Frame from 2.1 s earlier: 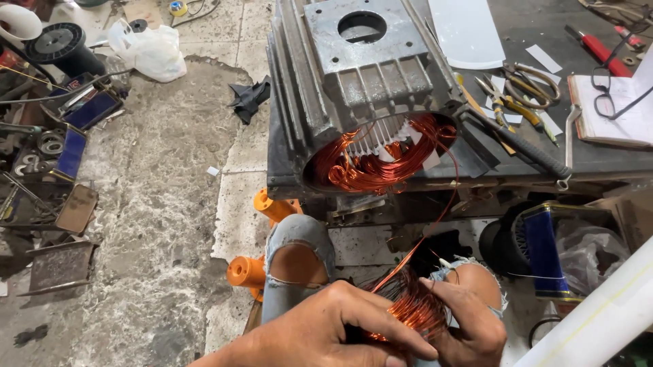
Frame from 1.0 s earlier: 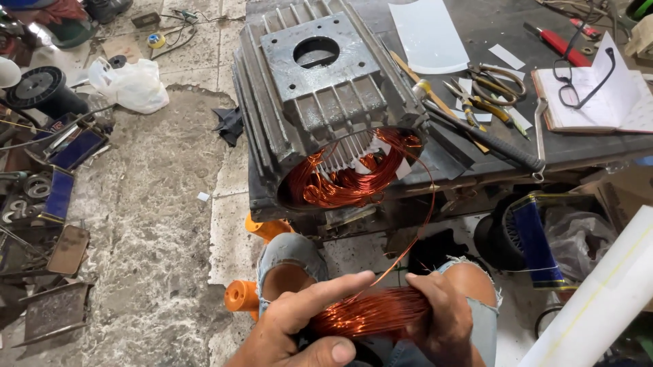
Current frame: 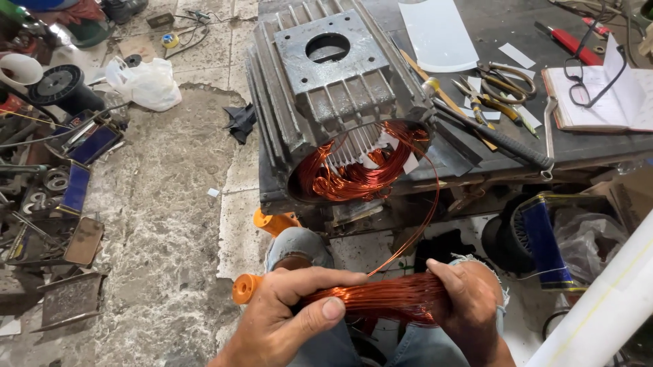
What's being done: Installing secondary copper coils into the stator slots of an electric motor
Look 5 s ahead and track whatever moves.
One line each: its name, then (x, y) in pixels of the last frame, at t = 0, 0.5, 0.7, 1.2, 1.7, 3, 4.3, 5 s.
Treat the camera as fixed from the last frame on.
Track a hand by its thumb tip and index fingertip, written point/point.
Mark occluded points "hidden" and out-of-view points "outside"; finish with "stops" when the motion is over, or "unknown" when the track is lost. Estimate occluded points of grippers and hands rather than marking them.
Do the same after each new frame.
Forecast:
loose copper wire coil: (383, 299) (377, 303) (381, 299) (380, 298) (384, 307) (364, 304) (355, 317) (383, 295)
black plastic guide sheet: (455, 153) (455, 153) (455, 153) (455, 153) (455, 153) (391, 197) hidden (363, 143)
left hand: (339, 303)/(363, 281) (346, 327)/(371, 289) (337, 302)/(362, 274) (334, 298)/(351, 276) (342, 310)/(362, 285) (353, 296)/(370, 278) (352, 305)/(370, 287) (358, 293)/(371, 277)
right hand: (437, 280)/(434, 263) (428, 292)/(432, 270) (420, 300)/(423, 267) (548, 180)/(559, 156) (561, 171)/(556, 146) (446, 274)/(427, 241) (363, 171)/(350, 152) (426, 201)/(411, 195)

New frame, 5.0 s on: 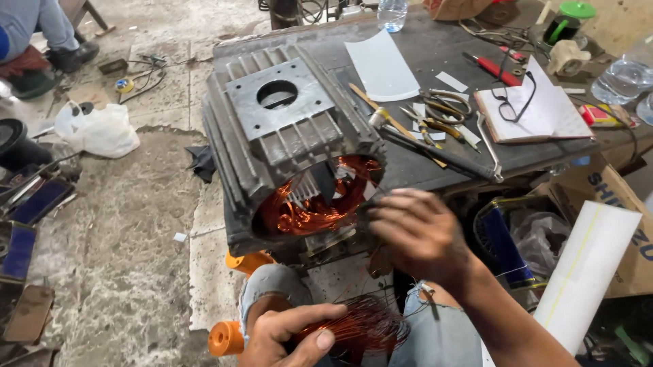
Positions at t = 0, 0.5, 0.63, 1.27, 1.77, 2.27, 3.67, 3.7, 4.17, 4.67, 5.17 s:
loose copper wire coil: (357, 328) (371, 309) (369, 310) (318, 310) (326, 329) (350, 349) (356, 355) (357, 355) (356, 351) (356, 349) (349, 356)
black plastic guide sheet: (345, 86) (345, 86) (353, 87) (398, 94) (441, 101) (419, 227) (309, 197) (307, 198) (304, 201) (312, 195) (315, 196)
left hand: (332, 331)/(344, 311) (340, 313)/(349, 297) (351, 315)/(357, 301) (319, 303)/(339, 290) (326, 326)/(345, 305) (342, 338)/(360, 317) (350, 347)/(366, 324) (350, 347)/(366, 324) (350, 347)/(367, 324) (348, 344)/(364, 324) (345, 350)/(362, 326)
right hand: (385, 228)/(371, 224) (381, 144)/(378, 128) (366, 118)/(349, 107) (366, 98)/(371, 104) (465, 139)/(469, 142) (466, 257)/(460, 252) (326, 200)/(327, 199) (329, 200)/(325, 198) (351, 204)/(315, 190) (360, 194)/(320, 184) (357, 194)/(326, 177)

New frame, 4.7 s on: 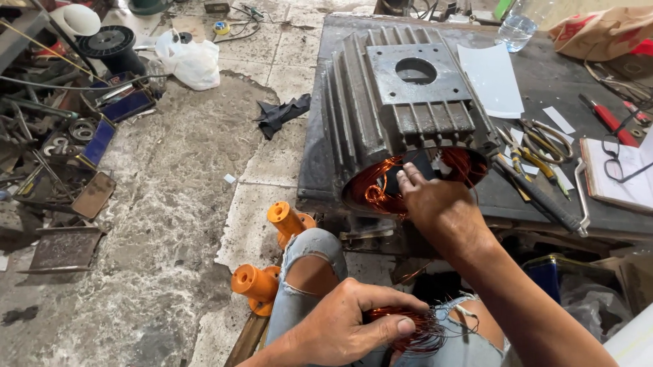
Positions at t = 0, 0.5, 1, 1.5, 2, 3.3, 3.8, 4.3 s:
loose copper wire coil: (416, 328) (406, 332) (406, 334) (411, 341) (413, 339) (472, 318) (468, 356) (494, 334)
black plastic guide sheet: (400, 178) (401, 181) (400, 183) (402, 179) (401, 178) (413, 187) stops
left hand: (412, 320)/(427, 310) (408, 324)/(424, 311) (408, 326)/(425, 314) (413, 331)/(430, 318) (415, 330)/(432, 315) (550, 324)/(582, 308) outside/(587, 366) outside/(492, 327)
right hand: (438, 195)/(400, 172) (434, 194)/(408, 168) (431, 196)/(403, 175) (429, 195)/(402, 172) (420, 198)/(401, 173) (512, 287)/(511, 272) (520, 316)/(526, 288) (519, 322)/(527, 285)

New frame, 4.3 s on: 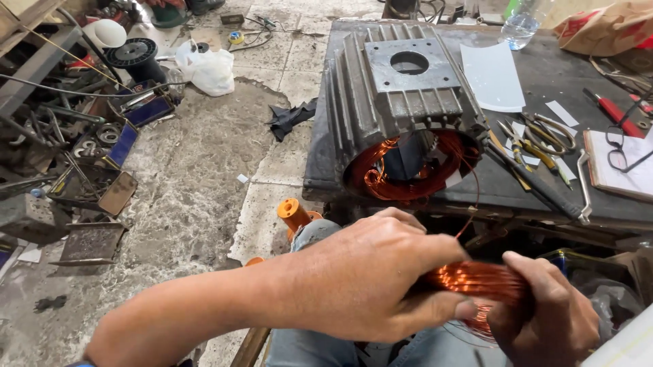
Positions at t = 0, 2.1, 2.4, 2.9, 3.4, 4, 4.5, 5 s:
loose copper wire coil: (474, 291) (466, 226) (503, 231) (552, 248) (563, 290) (544, 243) (553, 180) (561, 251)
left hand: (475, 309)/(464, 274) (350, 146)/(359, 191) (500, 183)/(498, 225) (526, 180)/(491, 232) (505, 220)/(497, 270) (510, 228)/(523, 243) (508, 149)/(489, 170) (473, 187)/(441, 224)
right hand: (505, 288)/(513, 255) (608, 195)/(594, 197) (505, 229)/(548, 194) (428, 274)/(463, 250) (427, 294)/(435, 298) (438, 274)/(442, 251) (476, 169)/(472, 168) (441, 247)/(444, 241)

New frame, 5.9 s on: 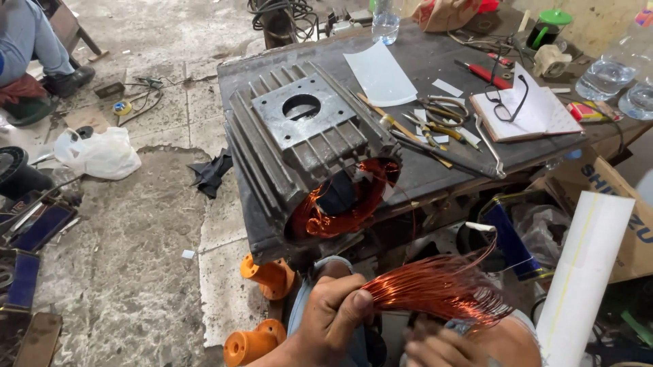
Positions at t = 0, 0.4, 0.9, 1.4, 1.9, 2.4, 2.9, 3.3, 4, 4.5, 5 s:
loose copper wire coil: (434, 288) (425, 294) (425, 289) (422, 281) (444, 243) (422, 235) (456, 250) (451, 243) (448, 244) (448, 237) (456, 241)
left hand: (368, 291)/(366, 321) (360, 297)/(360, 325) (359, 293)/(360, 324) (350, 272)/(348, 309) (356, 216)/(351, 262) (363, 206)/(352, 251) (375, 206)/(377, 255) (386, 254)/(420, 234) (387, 233)/(404, 221) (374, 230)/(401, 216) (389, 267)/(383, 253)
right hand: (422, 355)/(419, 344) (387, 197)/(411, 191) (393, 165)/(413, 176) (384, 175)/(411, 168) (387, 328)/(397, 270) (438, 265)/(434, 242) (368, 282)/(378, 258) (396, 274)/(401, 263) (382, 259)/(383, 242) (384, 267)/(387, 255) (383, 267)/(379, 262)

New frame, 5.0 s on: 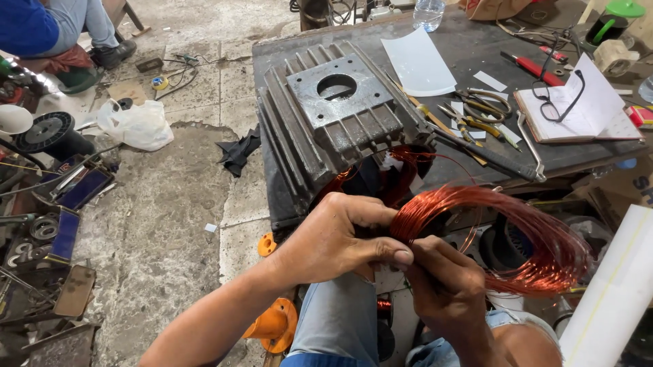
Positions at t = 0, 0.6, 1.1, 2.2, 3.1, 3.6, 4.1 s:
loose copper wire coil: (488, 238) (503, 256) (501, 256) (505, 256) (508, 254) (514, 253) (506, 240)
left hand: (413, 256)/(408, 241) (410, 247)/(395, 243) (401, 235)/(405, 231) (400, 230)/(402, 218) (257, 87)/(283, 97) (256, 90)/(256, 84) (253, 89)/(258, 104)
right hand: (405, 257)/(400, 251) (400, 253)/(403, 261) (406, 249)/(403, 244) (410, 244)/(407, 238) (406, 219)/(408, 213) (411, 223)/(414, 215) (414, 222)/(415, 208)

